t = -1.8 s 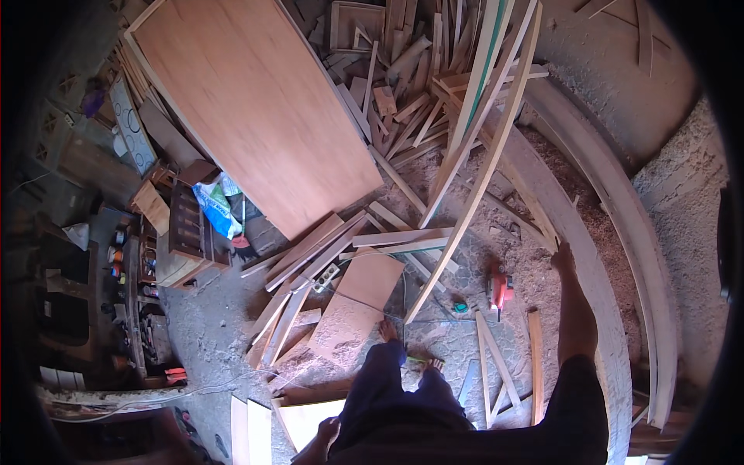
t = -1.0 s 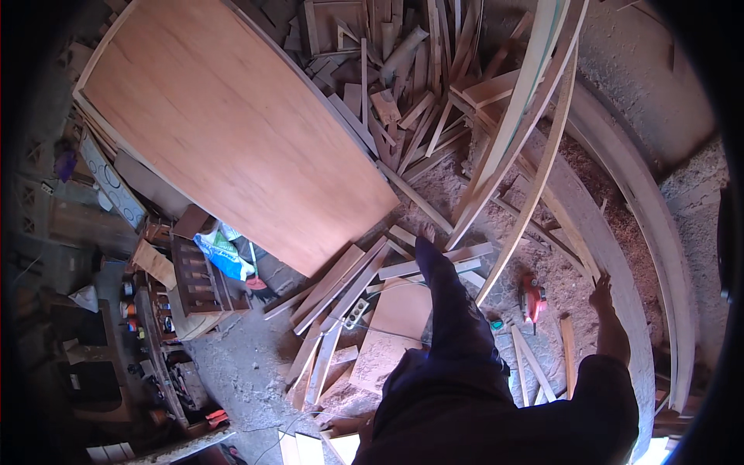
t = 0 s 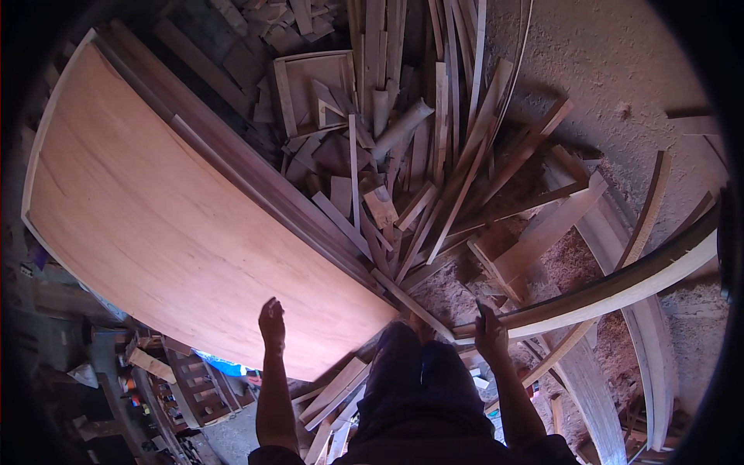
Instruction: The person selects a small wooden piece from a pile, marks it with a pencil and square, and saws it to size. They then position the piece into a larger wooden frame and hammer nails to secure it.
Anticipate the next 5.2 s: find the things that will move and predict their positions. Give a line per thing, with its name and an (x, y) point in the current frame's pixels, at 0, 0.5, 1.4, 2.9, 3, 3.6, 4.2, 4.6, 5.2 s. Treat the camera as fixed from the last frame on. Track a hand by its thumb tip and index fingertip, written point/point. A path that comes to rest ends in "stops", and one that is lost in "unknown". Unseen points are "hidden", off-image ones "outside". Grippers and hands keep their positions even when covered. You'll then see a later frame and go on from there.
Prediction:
green pencil: (480, 309) (489, 240) (491, 233) hidden hidden hidden hidden (387, 219) (286, 187)
left hand: (280, 304)/(277, 296) (225, 178)/(195, 168) (218, 161)/(184, 168) (222, 163)/(183, 179) unknown
right hand: (482, 319)/(485, 306) (490, 240)/(492, 226) (486, 238)/(493, 230) (451, 232)/(456, 234) (442, 243)/(449, 244) (443, 254)/(453, 258) (440, 244)/(453, 249) (383, 222)/(389, 227) (288, 189)/(284, 184)

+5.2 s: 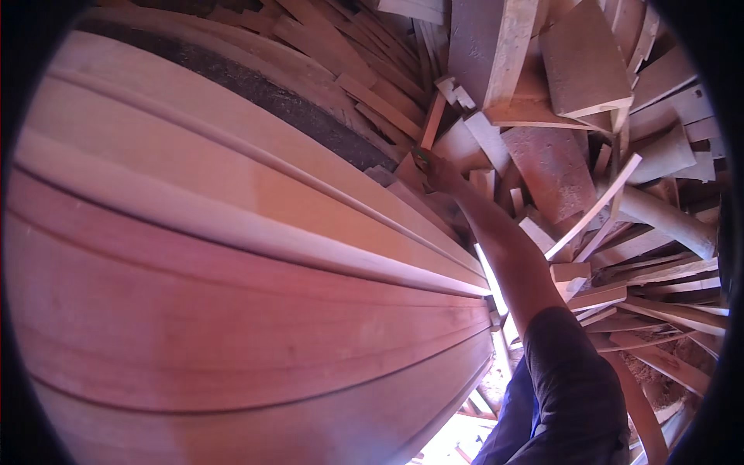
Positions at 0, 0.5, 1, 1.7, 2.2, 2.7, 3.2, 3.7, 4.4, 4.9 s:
small reddish wooden block: (432, 121) (436, 139) (524, 244) outside outside outside outside outside outside outside
green pencil: (420, 157) (447, 149) (558, 296) outside outside outside outside outside hidden hidden
right hand: (423, 166)/(416, 148) (440, 155)/(447, 146) (519, 316)/(519, 278) outside outside outside outside outside outside outside

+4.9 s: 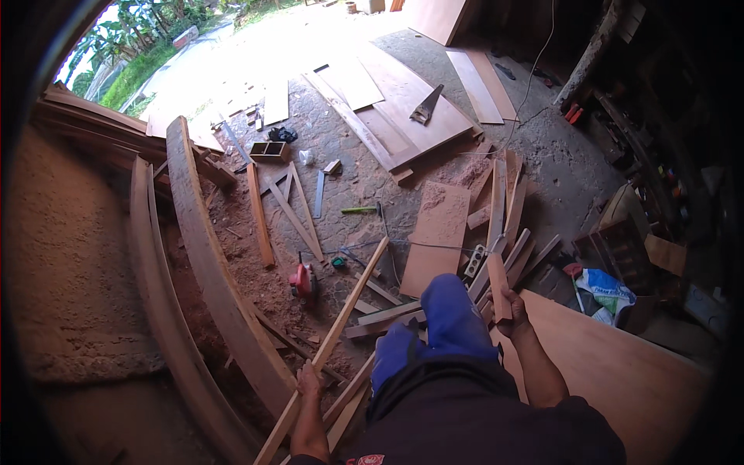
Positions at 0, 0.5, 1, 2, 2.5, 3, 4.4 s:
small reddish wooden block: (500, 288) (417, 170) (407, 119) (377, 111) (374, 133) (371, 131) (382, 133)
green pencil: hidden (427, 169) (413, 113) (388, 109) (383, 135) (378, 134) (389, 143)
left hand: (318, 374)/(309, 361) (334, 350)/(319, 349) (307, 233)/(303, 236) (282, 156)/(283, 162) (272, 144)/(272, 150) (347, 131)/(348, 134) (383, 132)/(387, 131)
right hand: (503, 285)/(495, 289) (418, 171)/(423, 170) (412, 114)/(404, 121) (381, 108)/(380, 113) (375, 130)/(376, 137) (371, 130)/(371, 135) (391, 139)/(388, 142)

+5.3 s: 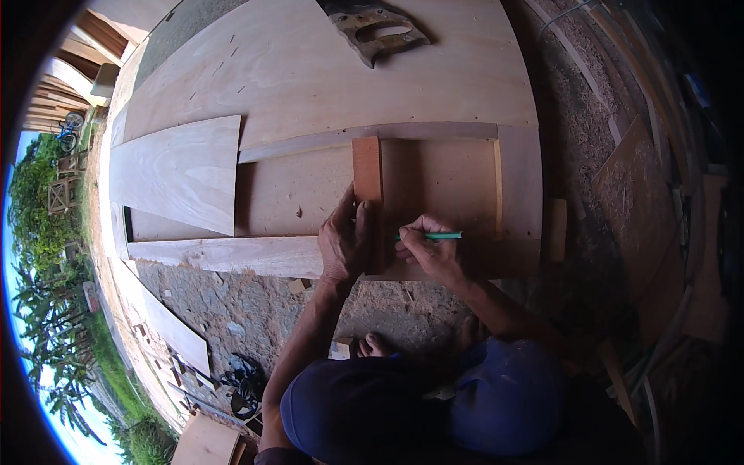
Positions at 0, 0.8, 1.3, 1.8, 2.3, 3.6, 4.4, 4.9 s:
small reddish wooden block: (369, 203) (369, 202) (370, 202) (367, 201) (377, 182) (390, 101) (396, 99) (373, 112)
green pencil: (430, 236) (431, 237) (430, 238) (434, 227) (437, 230) (478, 153) hidden hidden
left hand: (368, 203)/(361, 184) (369, 202)/(361, 182) (369, 202)/(360, 182) (364, 202)/(358, 181) (363, 199)/(356, 174) (366, 124)/(364, 95) (376, 125)/(361, 95) (330, 342)/(314, 331)
right hand: (401, 229)/(401, 235) (402, 229)/(403, 238) (401, 229)/(402, 237) (417, 213)/(412, 226) (425, 235)/(428, 211) (478, 155)/(470, 131) (536, 373)/(534, 377) (626, 287)/(628, 278)

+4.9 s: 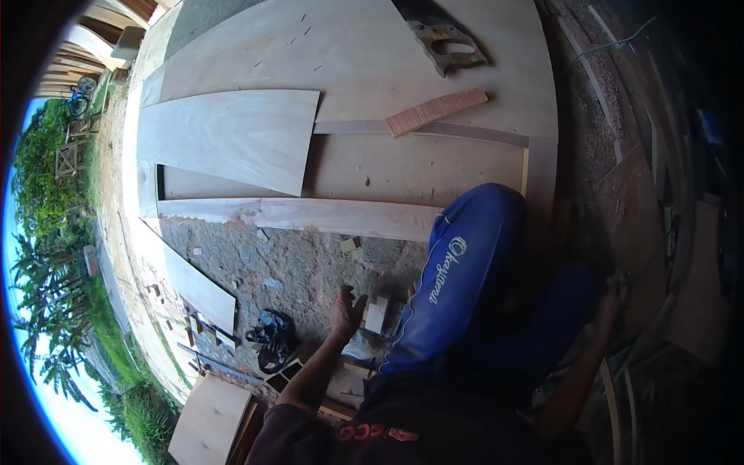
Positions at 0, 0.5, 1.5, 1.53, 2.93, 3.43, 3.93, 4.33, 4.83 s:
small reddish wooden block: (436, 112) (436, 112) (436, 112) (436, 112) (541, 206) (595, 289) (606, 298) (605, 301) (589, 296)
green pencil: hidden (576, 226) (548, 234) (542, 233) (609, 256) (608, 296) (618, 311) (619, 312) (653, 315)
metal try square: hidden hidden (303, 303) (280, 293) (549, 128) (545, 198) (560, 210) (560, 213) (540, 201)
left hand: (366, 296)/(352, 287) (402, 323)/(389, 307) (269, 295)/(257, 286) (238, 287)/(224, 283) (551, 214)/(546, 167) (600, 287)/(601, 265) (609, 301)/(614, 269) (611, 304)/(614, 270) (601, 287)/(597, 255)
right hand: (613, 277)/(615, 270) (567, 224)/(564, 216) (538, 231)/(535, 219) (533, 230)/(530, 217) (587, 243)/(580, 237) (593, 276)/(587, 264) (609, 294)/(597, 279) (612, 295)/(598, 282) (678, 327)/(658, 264)

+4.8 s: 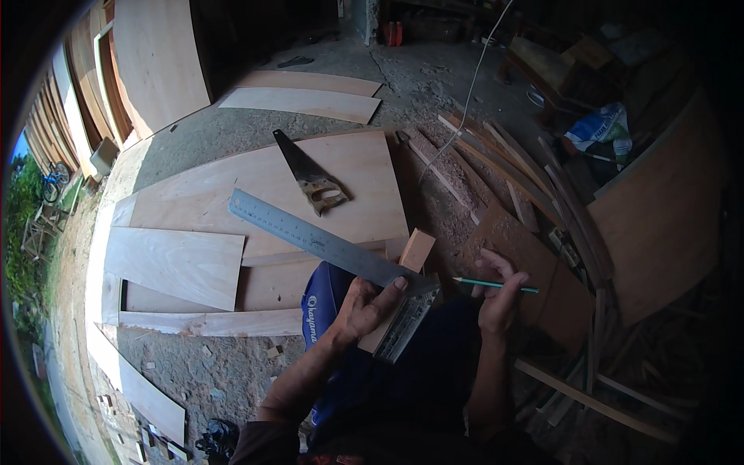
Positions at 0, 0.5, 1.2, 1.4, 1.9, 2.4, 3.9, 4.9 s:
small reddish wooden block: (398, 288) (389, 292) (417, 310) (410, 334) (391, 326) stops
green pencil: (496, 285) (449, 287) (413, 237) (400, 253) (467, 305) (461, 316) (460, 318) (442, 316)
metal try square: (339, 250) (330, 248) (401, 296) (405, 311) (413, 306) (411, 320) stops
left hand: (405, 281)/(410, 272) (396, 284)/(402, 278) (395, 305)/(425, 313) (390, 310)/(438, 318) (385, 310)/(415, 304) (366, 334)/(411, 323) (363, 325)/(407, 321) (360, 323)/(404, 323)
right hand: (524, 272)/(479, 254) (431, 287)/(424, 280) (414, 302)/(406, 251) (405, 301)/(401, 273) (444, 331)/(451, 300) (438, 344)/(443, 314) (457, 323)/(454, 290) (500, 336)/(448, 331)

